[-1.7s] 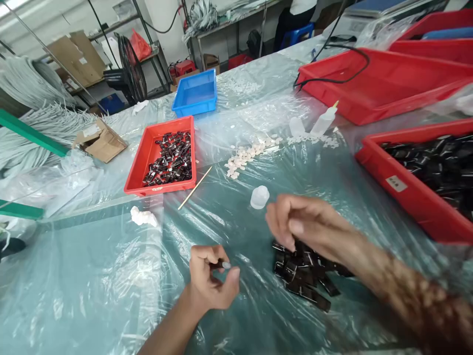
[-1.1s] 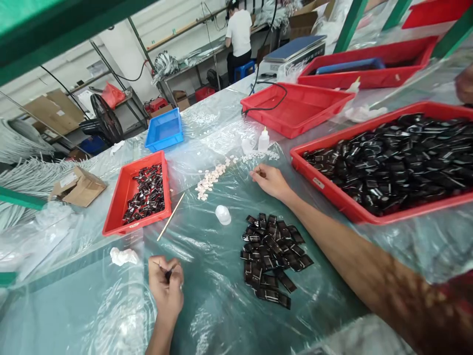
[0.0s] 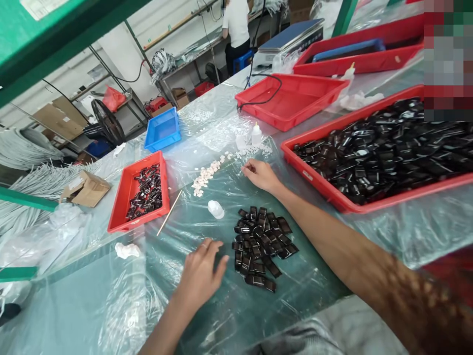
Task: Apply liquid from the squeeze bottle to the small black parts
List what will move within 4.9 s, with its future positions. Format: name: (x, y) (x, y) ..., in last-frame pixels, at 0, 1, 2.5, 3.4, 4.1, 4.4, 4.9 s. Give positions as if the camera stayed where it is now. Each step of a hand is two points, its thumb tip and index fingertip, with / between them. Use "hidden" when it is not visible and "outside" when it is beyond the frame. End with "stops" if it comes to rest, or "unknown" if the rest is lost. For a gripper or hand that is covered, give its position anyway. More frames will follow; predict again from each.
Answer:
small black plastic part: hidden (214, 252) (205, 254) (201, 247) (192, 244) (197, 239) (193, 257)
small black plastic part: hidden (242, 238) (227, 185) hidden (235, 195) stops
left hand: (221, 253)/(225, 244) (205, 252)/(212, 253) (192, 251)/(198, 236) (203, 249)/(204, 245) (206, 264)/(189, 242) (215, 269)/(192, 238) (206, 258)/(198, 237)
right hand: (238, 168)/(244, 173) (246, 242)/(240, 243) (225, 186)/(226, 184) (220, 213)/(220, 212) (197, 244)/(198, 244) (200, 239)/(201, 238) (207, 252)/(192, 250)

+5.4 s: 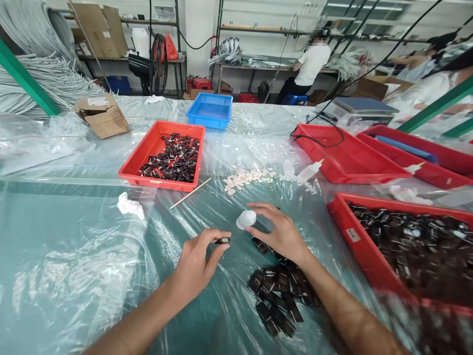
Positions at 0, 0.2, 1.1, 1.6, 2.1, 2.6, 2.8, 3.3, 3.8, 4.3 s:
translucent squeeze bottle: (246, 220) (253, 230) (261, 245) (260, 250) (258, 254) (280, 224) (273, 229) (265, 237) (261, 254) (266, 249)
left hand: (224, 244)/(227, 238) (221, 242)/(225, 239) (221, 242)/(227, 241) (221, 241)/(225, 242) (223, 243)/(225, 243) (218, 240)/(231, 226) (220, 240)/(228, 229) (222, 241)/(222, 242) (220, 245)/(227, 244) (221, 246)/(228, 245)
right hand: (247, 224)/(247, 217) (254, 235)/(248, 220) (262, 250)/(256, 239) (265, 254)/(255, 249) (265, 259)/(250, 253) (270, 232)/(275, 217) (264, 237)/(267, 222) (260, 247)/(258, 231) (264, 266)/(248, 256) (266, 260)/(255, 250)

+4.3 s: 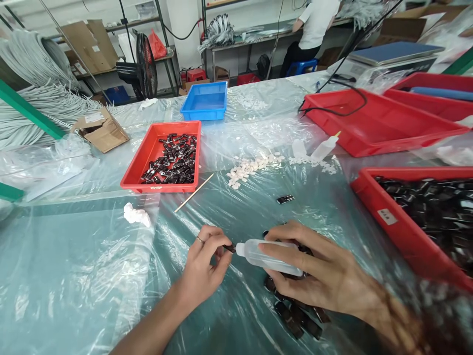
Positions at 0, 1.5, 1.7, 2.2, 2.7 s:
translucent squeeze bottle: (268, 254) (268, 208) (247, 221) (243, 222) (243, 222)
small black plastic part: (228, 248) (229, 243) (225, 238) stops
right hand: (275, 261)/(260, 254) (265, 218)/(263, 202) (246, 230)/(246, 217) (239, 170)/(241, 162) (247, 226)/(247, 224)

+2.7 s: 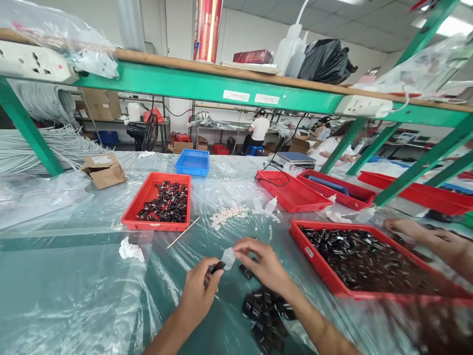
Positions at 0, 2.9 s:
small black plastic part: (217, 267) (217, 285)
small white sticker: (234, 251) (222, 286)
left hand: (218, 273)/(225, 266) (212, 289)/(205, 293)
right hand: (233, 252)/(233, 251) (231, 281)/(231, 290)

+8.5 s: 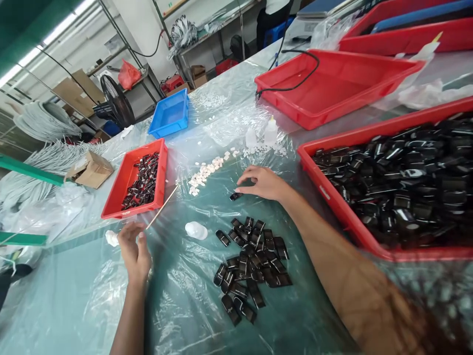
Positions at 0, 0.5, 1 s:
small black plastic part: (236, 194) (219, 196) (172, 268)
left hand: (144, 233)/(137, 225) (156, 240)/(151, 235) (178, 262)/(180, 255)
right hand: (237, 189)/(238, 188) (223, 196)/(226, 198) (175, 266)/(172, 269)

